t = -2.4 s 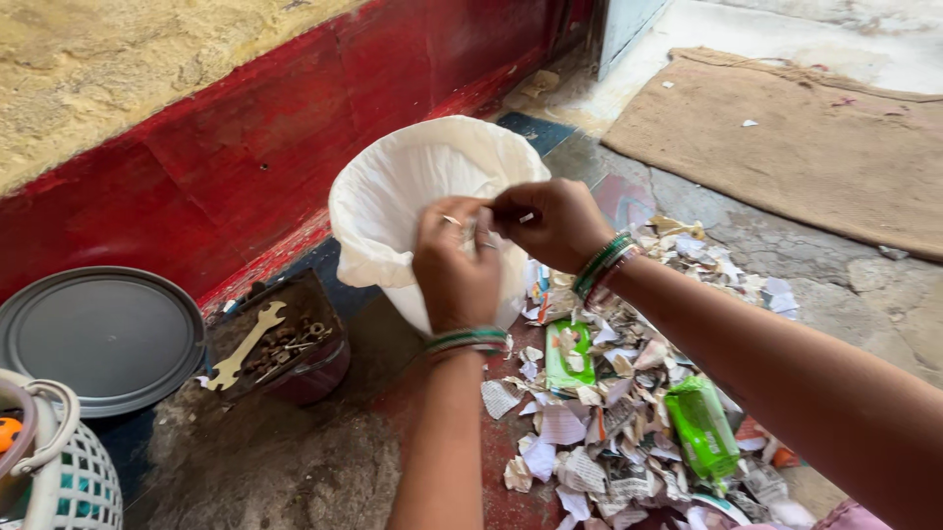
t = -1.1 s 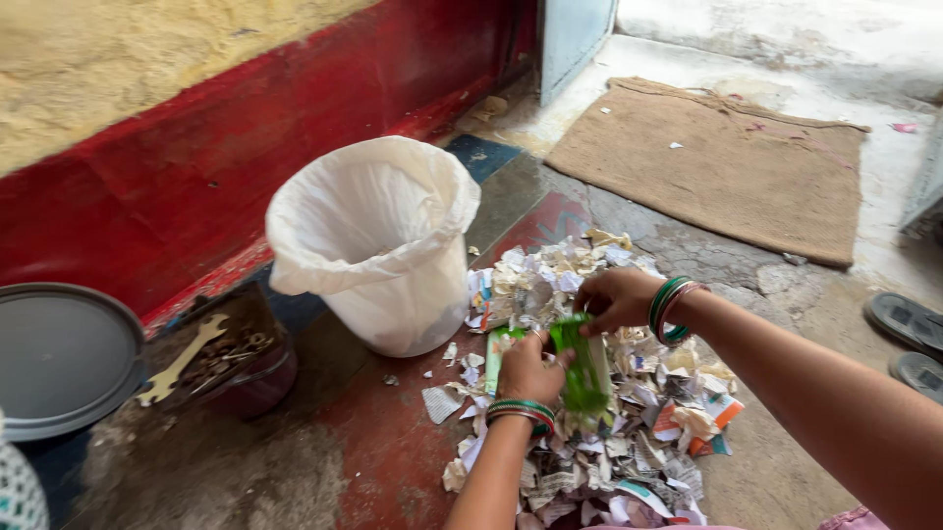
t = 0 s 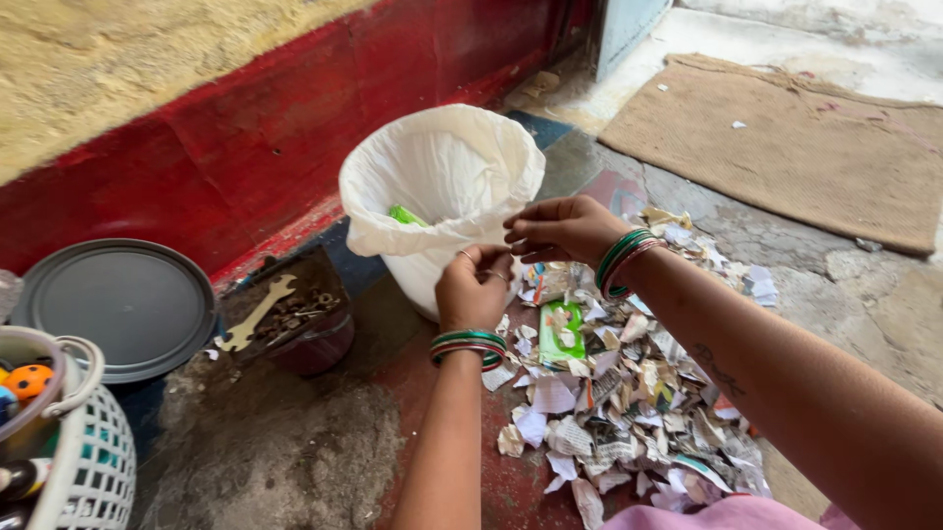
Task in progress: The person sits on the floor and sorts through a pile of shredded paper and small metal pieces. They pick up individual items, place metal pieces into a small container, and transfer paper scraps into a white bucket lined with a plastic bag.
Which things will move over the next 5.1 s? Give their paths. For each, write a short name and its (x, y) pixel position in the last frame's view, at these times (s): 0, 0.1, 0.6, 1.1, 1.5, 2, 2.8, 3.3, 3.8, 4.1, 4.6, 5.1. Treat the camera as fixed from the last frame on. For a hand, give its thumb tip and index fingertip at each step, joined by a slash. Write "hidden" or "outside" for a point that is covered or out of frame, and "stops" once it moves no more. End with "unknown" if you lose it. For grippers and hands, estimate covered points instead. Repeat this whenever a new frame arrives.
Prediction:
handful of paper scraps: hidden hidden hidden (599, 354) (566, 354) (576, 311) hidden hidden hidden hidden hidden hidden
handful of paper scraps: hidden hidden hidden hidden hidden hidden hidden hidden hidden hidden (583, 375) (572, 346)
left hand: (507, 258)/(506, 256) (528, 285)/(525, 278) (603, 380)/(586, 351) (595, 364)/(585, 347) (548, 362)/(554, 333) (587, 334)/(573, 321) (455, 198)/(434, 178) (522, 252)/(523, 244) (571, 384)/(564, 360) (580, 409)/(569, 361) (565, 387)/(572, 377) (553, 355)/(553, 342)
right hand: (522, 224)/(513, 226) (535, 254)/(525, 250) (632, 375)/(607, 342) (627, 357)/(621, 348) (622, 410)/(586, 381) (599, 305)/(588, 297) (498, 147)/(485, 135) (540, 228)/(528, 224) (607, 384)/(574, 346) (621, 387)/(580, 357) (607, 373)/(596, 369) (597, 328)/(589, 316)

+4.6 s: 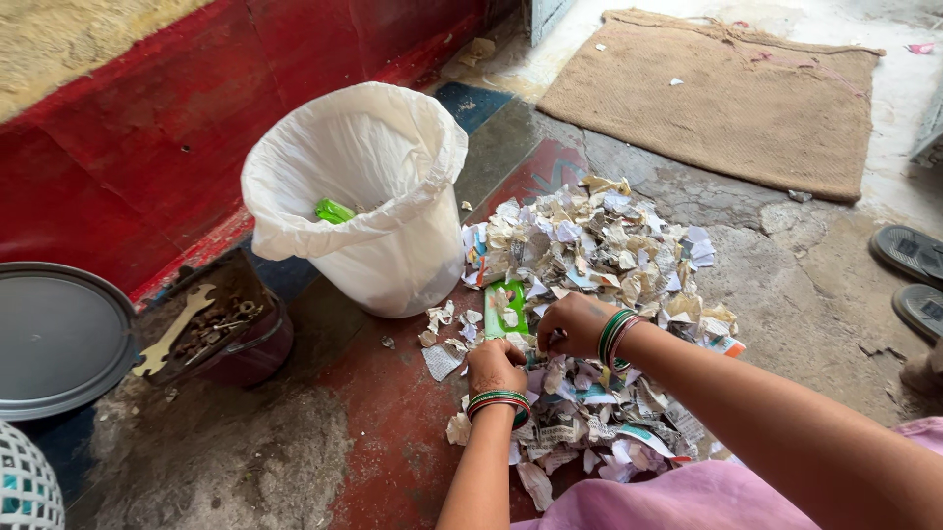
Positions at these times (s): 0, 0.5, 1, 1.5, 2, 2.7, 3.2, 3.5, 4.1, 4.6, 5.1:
handful of paper scraps: (533, 358) (516, 330) (507, 320) (430, 237) (379, 195) hidden hidden hidden hidden hidden hidden
handful of paper scraps: hidden hidden hidden hidden hidden hidden hidden hidden (508, 364) (516, 351) (488, 285)
left hand: (517, 371)/(523, 360) (499, 342)/(498, 329) (497, 333)/(491, 318) (421, 222)/(413, 209) (316, 160)/(325, 164) (422, 201)/(426, 205) (503, 297)/(490, 289) (518, 356)/(491, 321) (505, 392)/(504, 362) (513, 364)/(510, 347) (483, 297)/(476, 279)
right hand: (556, 353)/(545, 351) (538, 310)/(530, 298) (525, 301)/(514, 293) (463, 208)/(453, 197) (380, 157)/(361, 127) (442, 215)/(435, 196) (505, 305)/(505, 296) (526, 352)/(509, 334) (540, 383)/(507, 362) (539, 353)/(529, 345) (509, 286)/(504, 283)

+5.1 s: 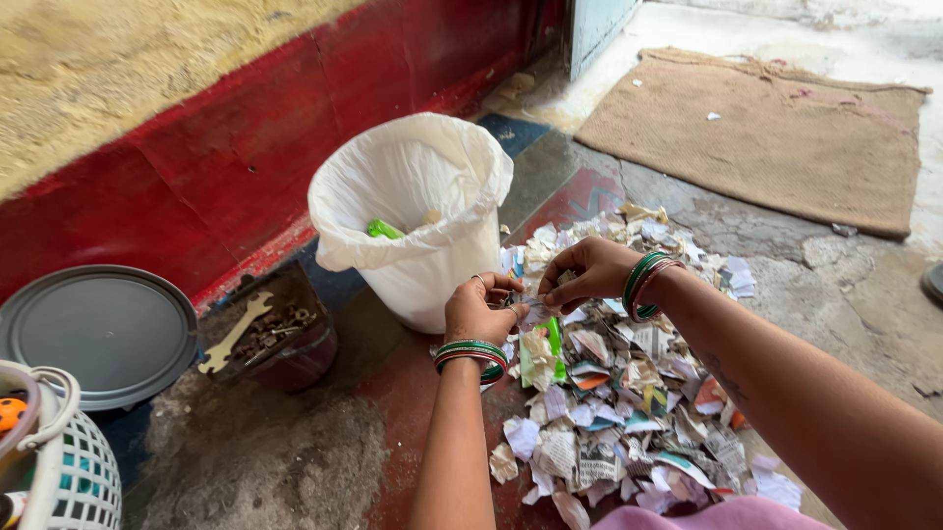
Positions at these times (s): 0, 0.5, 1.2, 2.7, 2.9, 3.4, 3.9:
handful of paper scraps: (532, 299) (472, 238) hidden hidden hidden hidden hidden
handful of paper scraps: hidden hidden hidden (545, 399) (546, 402) (551, 393) (552, 356)
left hand: (527, 309)/(520, 293) (465, 238)/(459, 222) (396, 224)/(395, 185) (562, 452)/(519, 388) (568, 420)/(515, 392) (549, 413)/(545, 401) (543, 385)/(539, 368)
right hand: (552, 300)/(548, 297) (498, 224)/(491, 219) (467, 214)/(434, 156) (567, 418)/(534, 382) (565, 416)/(548, 397) (566, 403)/(558, 389) (566, 369)/(564, 351)

